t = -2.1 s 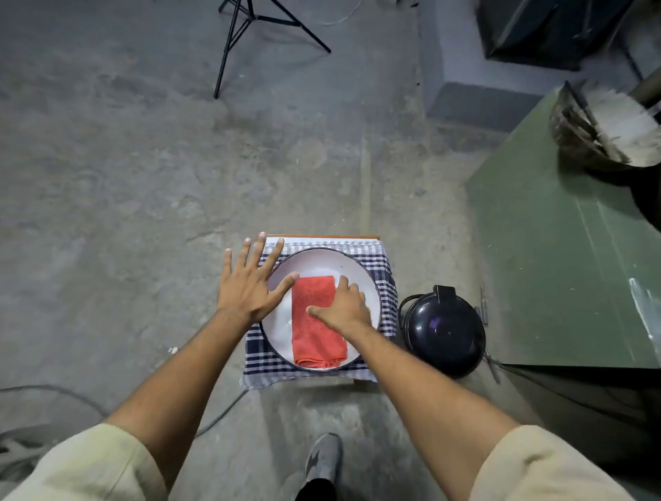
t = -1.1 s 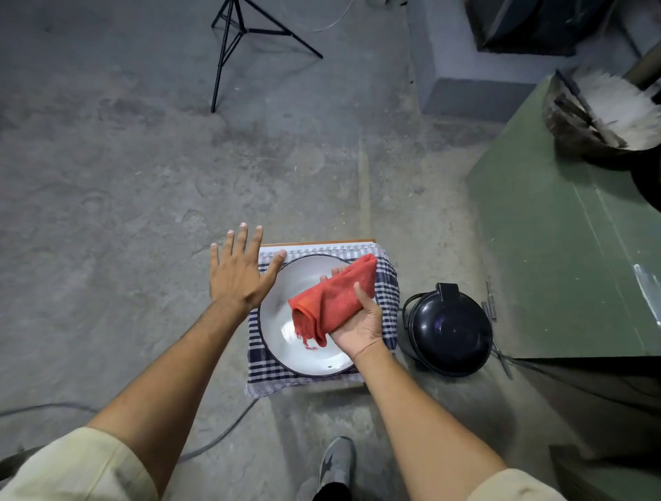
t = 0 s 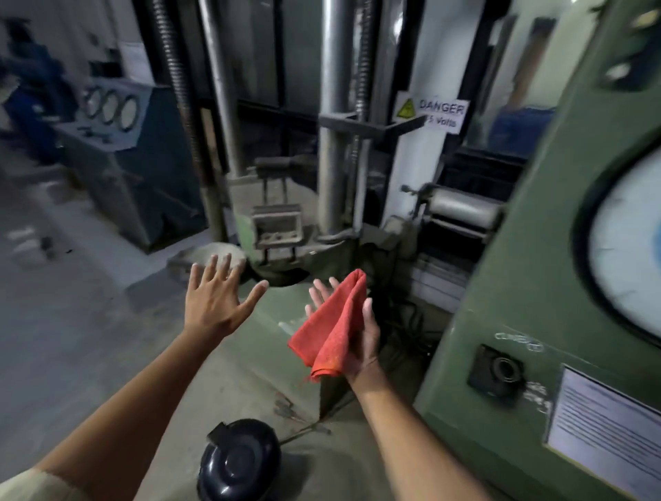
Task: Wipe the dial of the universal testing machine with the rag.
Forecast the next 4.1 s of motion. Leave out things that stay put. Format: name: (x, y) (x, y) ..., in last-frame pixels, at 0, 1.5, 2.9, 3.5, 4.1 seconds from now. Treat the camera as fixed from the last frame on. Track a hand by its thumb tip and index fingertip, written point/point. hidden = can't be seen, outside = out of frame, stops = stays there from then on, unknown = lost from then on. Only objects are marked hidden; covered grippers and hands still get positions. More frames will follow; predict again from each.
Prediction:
red cloth rag: (333, 326) outside outside outside outside
left hand: (274, 279)/(249, 257) outside outside outside outside
right hand: (363, 292)/(335, 282) outside outside outside outside

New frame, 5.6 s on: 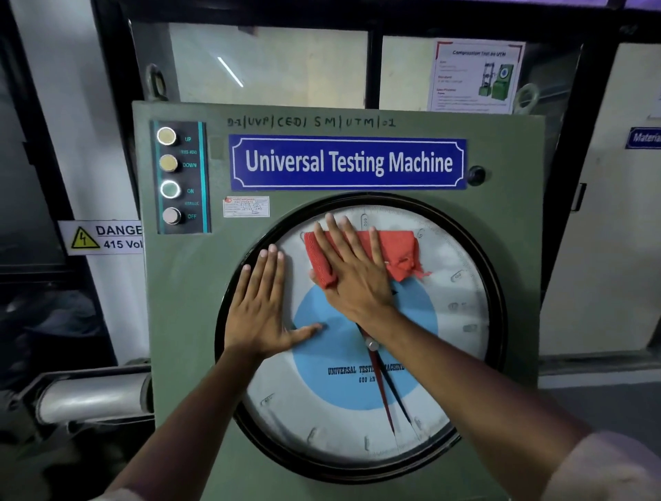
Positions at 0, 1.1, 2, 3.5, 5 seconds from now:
red cloth rag: (362, 255) (414, 265) (454, 282) (460, 273) (402, 215)
left hand: (321, 319)/(273, 252) (333, 300)/(300, 225) (335, 299)/(300, 224) (333, 301)/(300, 225) (314, 279)/(280, 230)
right hand: (317, 273)/(324, 230) (370, 241)/(408, 215) (413, 267)/(445, 242) (417, 246)/(447, 218) (360, 213)/(379, 174)

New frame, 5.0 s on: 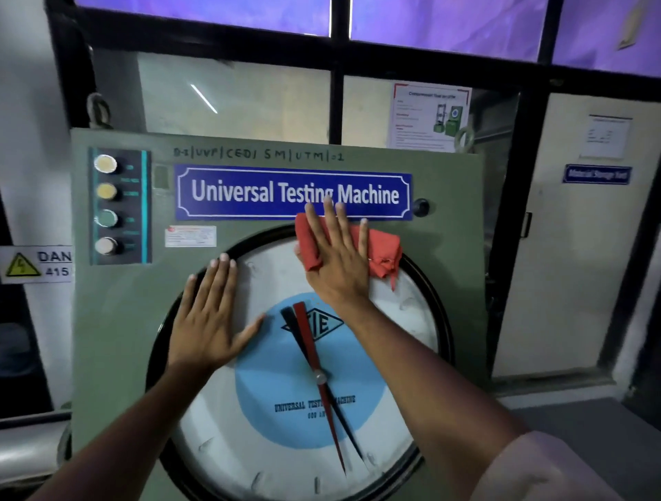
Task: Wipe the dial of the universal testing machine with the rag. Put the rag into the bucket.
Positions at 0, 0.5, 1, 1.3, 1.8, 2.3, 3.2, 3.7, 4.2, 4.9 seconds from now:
red cloth rag: (349, 246) (401, 271) (307, 246) (361, 249) (442, 326) (330, 290) (375, 313) (289, 339) hidden hidden
left hand: (260, 312)/(225, 261) (263, 314)/(226, 262) (261, 312)/(226, 262) (262, 316)/(228, 262) (264, 318)/(227, 263) (263, 316)/(227, 263) (265, 313)/(236, 259) (137, 353)/(51, 252) unknown
right hand: (308, 244)/(326, 206) (363, 237)/(388, 219) (250, 246)/(262, 212) (311, 233)/(329, 204) (411, 293)/(448, 280) (278, 290)/(296, 245) (363, 311)/(372, 270) (246, 277)/(247, 236) unknown

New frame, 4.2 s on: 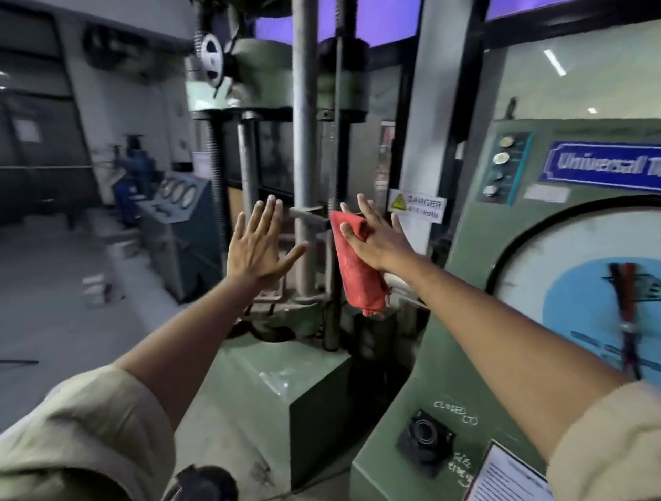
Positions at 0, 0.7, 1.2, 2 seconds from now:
red cloth rag: (358, 263) (176, 322) (185, 323) (214, 461)
left hand: (300, 243)/(269, 201) (113, 314)/(89, 276) (107, 320)/(86, 283) (159, 400)/(149, 383)
right hand: (334, 228)/(337, 205) (149, 287)/(171, 262) (154, 291)/(183, 264) (188, 448)/(197, 429)

